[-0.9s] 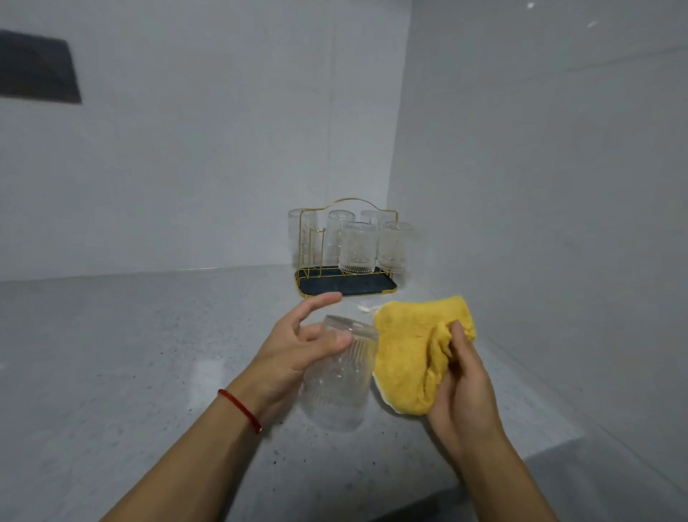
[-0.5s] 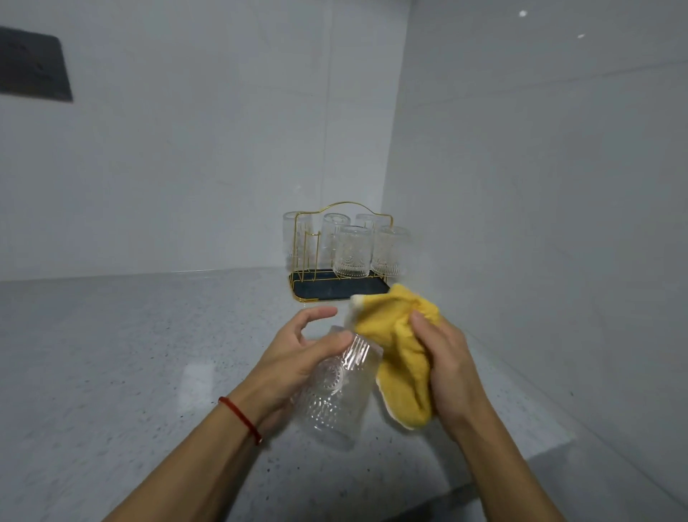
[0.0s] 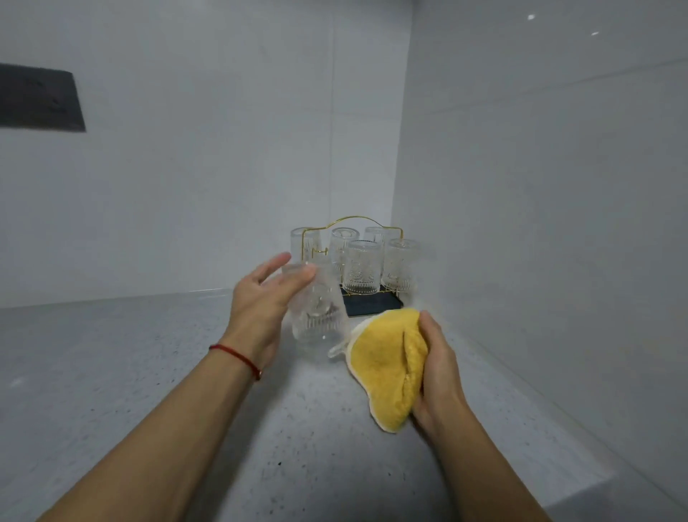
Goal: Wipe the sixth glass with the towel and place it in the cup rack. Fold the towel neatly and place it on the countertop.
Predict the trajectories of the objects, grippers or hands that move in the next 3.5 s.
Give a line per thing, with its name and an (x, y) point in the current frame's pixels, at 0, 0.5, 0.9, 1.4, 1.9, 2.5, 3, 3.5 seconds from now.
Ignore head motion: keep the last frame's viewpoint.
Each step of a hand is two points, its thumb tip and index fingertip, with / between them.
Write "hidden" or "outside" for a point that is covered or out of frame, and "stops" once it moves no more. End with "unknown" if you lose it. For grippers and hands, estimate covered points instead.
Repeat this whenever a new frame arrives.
clear textured glass: (317, 306) (314, 243) (322, 269) (313, 274) stops
yellow towel: (387, 364) (381, 377) (371, 381) (303, 394) (285, 337) (246, 506) (255, 475) (254, 444)
left hand: (317, 268)/(294, 253) (327, 233)/(299, 216) (336, 271)/(323, 248) (312, 340)/(290, 339) (245, 335)/(227, 327) outside (209, 439)/(216, 450) (212, 483)/(227, 452)
right hand: (416, 312)/(393, 322) (387, 341)/(392, 345) (397, 361)/(386, 368) (326, 370)/(323, 345) (299, 320)/(301, 310) outside (298, 445)/(300, 457) (285, 470)/(283, 447)

